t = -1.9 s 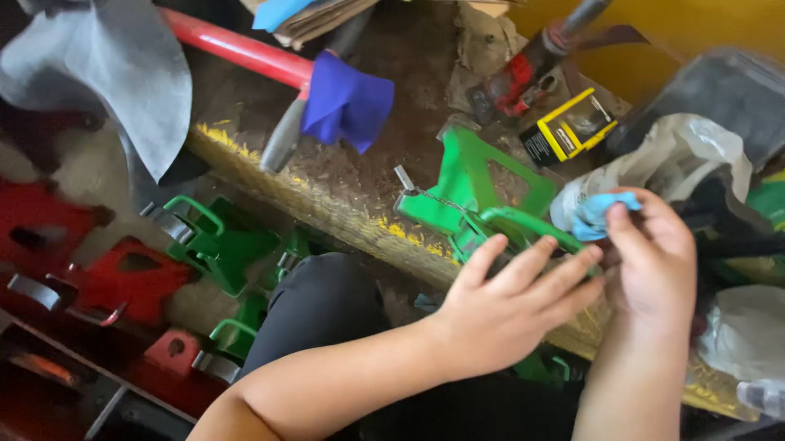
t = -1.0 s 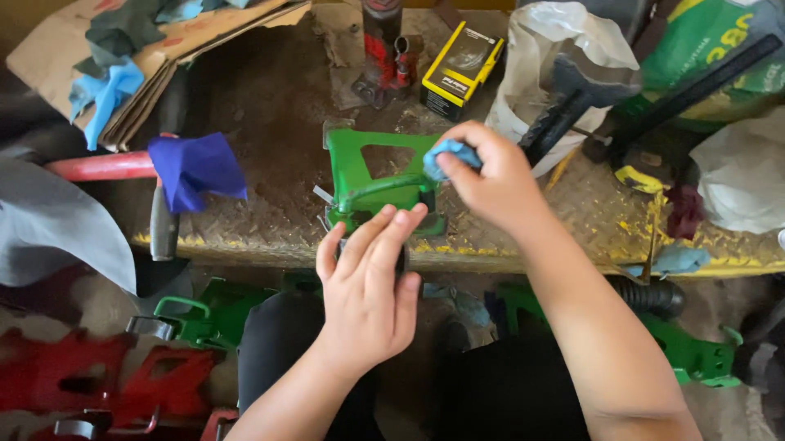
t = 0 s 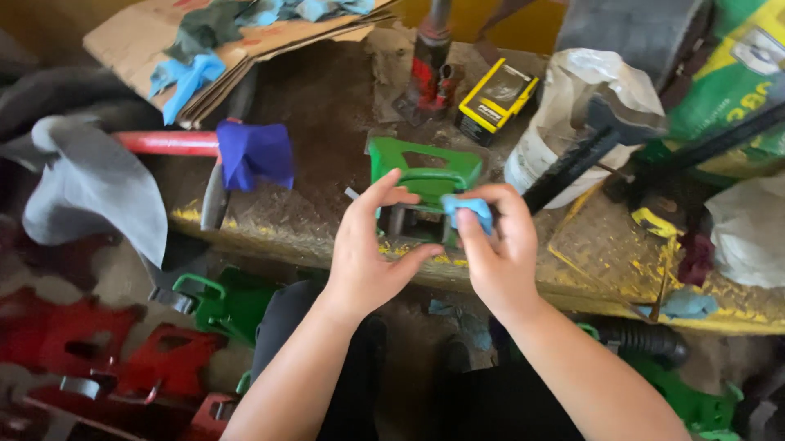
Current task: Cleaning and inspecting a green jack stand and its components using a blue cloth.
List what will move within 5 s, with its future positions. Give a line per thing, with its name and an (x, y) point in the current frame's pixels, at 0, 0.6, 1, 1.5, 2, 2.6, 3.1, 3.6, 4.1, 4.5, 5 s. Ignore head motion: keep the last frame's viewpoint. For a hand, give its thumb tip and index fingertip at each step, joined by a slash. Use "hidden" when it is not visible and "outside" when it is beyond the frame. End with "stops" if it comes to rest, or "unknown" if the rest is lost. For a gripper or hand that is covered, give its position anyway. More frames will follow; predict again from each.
green jack stand base: (423, 190) (385, 192) (382, 197) (387, 200) (375, 208) (351, 204) (387, 201) (402, 185) (398, 194) (391, 189) (404, 186)
small light blue wiping cloth: (469, 211) (477, 200) (479, 215) (469, 217) (397, 232) (344, 205) (485, 176) (465, 176) (406, 161) (404, 166) (438, 165)
left hand: (438, 252)/(389, 171) (402, 223)/(373, 154) (369, 232)/(356, 135) (393, 227)/(384, 151) (390, 228)/(374, 183) (381, 221)/(372, 175) (399, 191)/(393, 150) (406, 138)/(402, 110) (376, 127)/(400, 107) (370, 132)/(384, 98) (371, 144)/(376, 136)
right hand: (458, 212)/(462, 204) (465, 205)/(473, 203) (467, 212)/(475, 213) (460, 214)/(469, 203) (411, 232)/(393, 221) (368, 216)/(365, 202) (492, 173)/(495, 169) (466, 176)/(479, 166) (412, 170)/(406, 162) (404, 173)/(406, 167) (435, 172)/(439, 167)

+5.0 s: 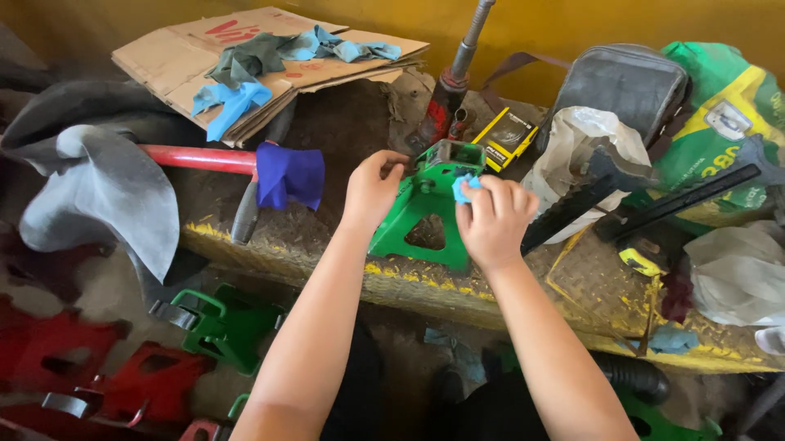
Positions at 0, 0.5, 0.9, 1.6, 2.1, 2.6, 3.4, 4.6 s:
green jack stand base: (427, 206) (421, 207) (412, 204) (425, 206) (434, 225) (449, 228) (452, 246) (424, 283)
small light blue wiping cloth: (465, 187) (440, 196) (418, 190) (450, 203) hidden hidden (505, 206) (465, 264)
left hand: (400, 166)/(404, 160) (401, 168)/(402, 164) (397, 164)/(399, 161) (407, 156)/(413, 138) (481, 179)/(481, 136) (498, 172)/(491, 152) (467, 320)/(475, 301) (450, 388)/(453, 383)
right hand: (461, 194)/(467, 189) (437, 206)/(441, 196) (420, 205)/(416, 192) (445, 211)/(451, 213) (430, 237)/(431, 232) (436, 228)/(438, 217) (496, 211)/(501, 200) (476, 267)/(465, 255)

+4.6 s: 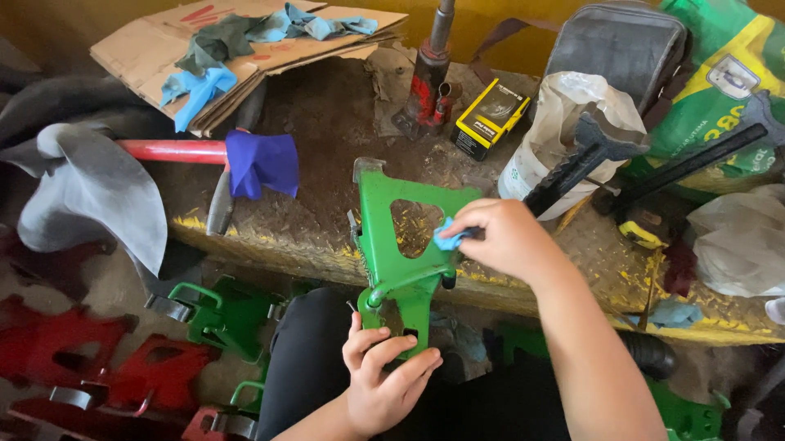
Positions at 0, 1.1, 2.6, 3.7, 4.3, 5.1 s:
green jack stand base: (405, 257) (411, 256) (404, 262) (403, 264) (401, 273) (395, 274)
small light blue wiping cloth: (448, 236) (491, 180) (399, 180) (381, 220) (361, 174) (391, 170)
right hand: (460, 239)/(447, 227) (487, 185)/(489, 175) (418, 182)/(399, 182) (398, 215)/(378, 218) (376, 174)/(361, 175) (356, 174)/(357, 169)

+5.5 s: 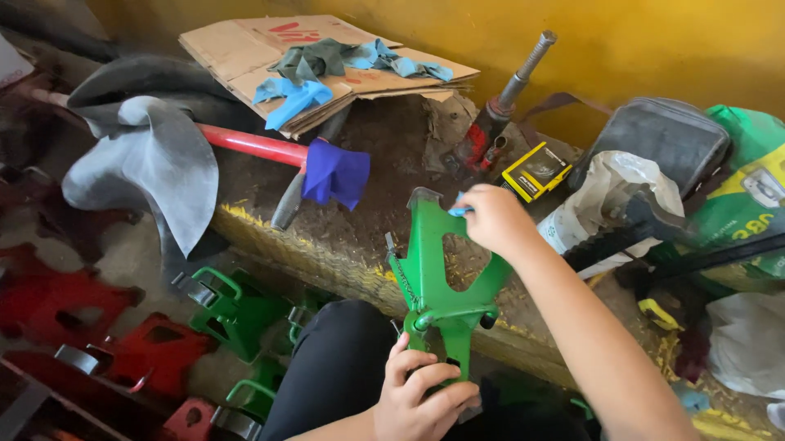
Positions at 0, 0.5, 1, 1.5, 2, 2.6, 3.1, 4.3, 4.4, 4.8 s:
green jack stand base: (450, 292) (453, 286) (453, 286) (457, 283) (458, 283) (458, 285) (458, 285) (447, 295) (448, 293) (458, 274)
small light blue wiping cloth: (460, 207) (557, 230) (522, 232) (552, 229) (531, 241) (547, 244) (526, 218) hidden hidden (505, 212)
left hand: (472, 400)/(472, 393) (472, 399)/(472, 387) (468, 395)/(468, 383) (471, 394)/(471, 383) (472, 393)/(471, 381) (471, 394)/(470, 380) (474, 393)/(472, 380) (480, 396)/(479, 390) (479, 396)/(480, 392) (487, 387)/(492, 369)
right hand: (471, 215)/(456, 211) (563, 233)/(560, 221) (534, 241)/(518, 234) (553, 228)/(552, 215) (528, 246)/(532, 241) (546, 245)/(548, 240) (541, 225)/(522, 220) (390, 196)/(389, 197) (400, 192)/(400, 192) (512, 219)/(501, 209)

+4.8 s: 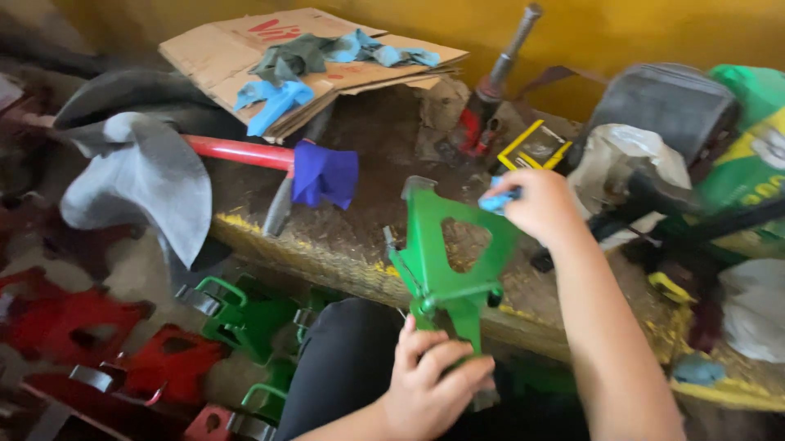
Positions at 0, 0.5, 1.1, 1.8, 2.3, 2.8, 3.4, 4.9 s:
green jack stand base: (450, 269) (457, 229) (477, 208) (466, 207) (460, 207) (461, 209) (494, 215) (477, 175)
small light blue wiping cloth: (497, 197) (562, 221) (510, 219) (498, 224) (491, 228) (486, 234) (519, 232) (490, 200)
left hand: (486, 383)/(489, 366) (537, 206)/(535, 171) (494, 154)/(494, 130) (390, 224)/(383, 217) (393, 236)/(387, 225) (402, 205)/(408, 202) (526, 185)/(542, 139) (520, 95)/(532, 74)
right hand: (505, 204)/(492, 194) (567, 224)/(563, 209) (512, 226)/(522, 192) (496, 231)/(516, 192) (489, 233)/(521, 186) (483, 237)/(516, 186) (518, 237)/(524, 216) (497, 207)/(498, 200)

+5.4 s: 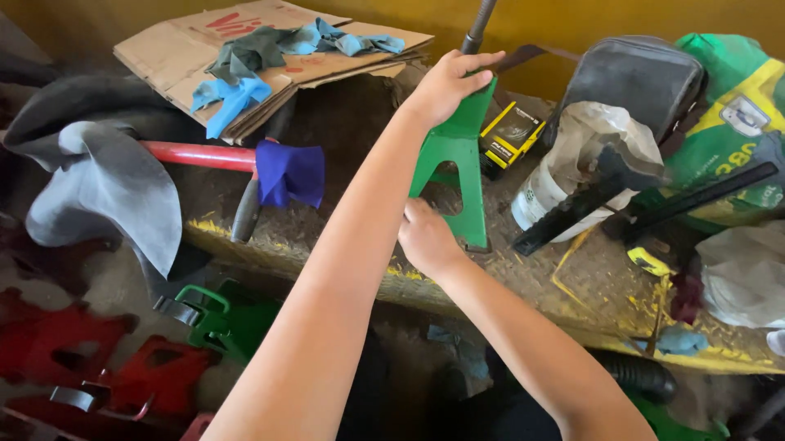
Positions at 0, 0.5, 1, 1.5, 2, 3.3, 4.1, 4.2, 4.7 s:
green jack stand base: (451, 162) (452, 158) (452, 159) (452, 160) (451, 161) (451, 162) (450, 160) (450, 163) (453, 194)
small light blue wiping cloth: (443, 209) (420, 228) (472, 201) (479, 249) (493, 241) hidden (439, 254) (477, 241) (504, 237)
left hand: (491, 76)/(502, 54) (491, 75)/(503, 57) (490, 76)/(502, 58) (493, 82)/(504, 64) (491, 78)/(502, 62) (490, 77)/(502, 61) (490, 81)/(501, 67) (488, 87)/(500, 73) (485, 141)/(501, 118)
right hand: (397, 227)/(390, 210) (423, 231)/(427, 229) (477, 210)/(477, 201) (488, 262)/(480, 250) (496, 242)/(498, 234) (357, 218)/(362, 224) (456, 250)/(447, 248) (489, 241)/(484, 235) (516, 240)/(507, 235)

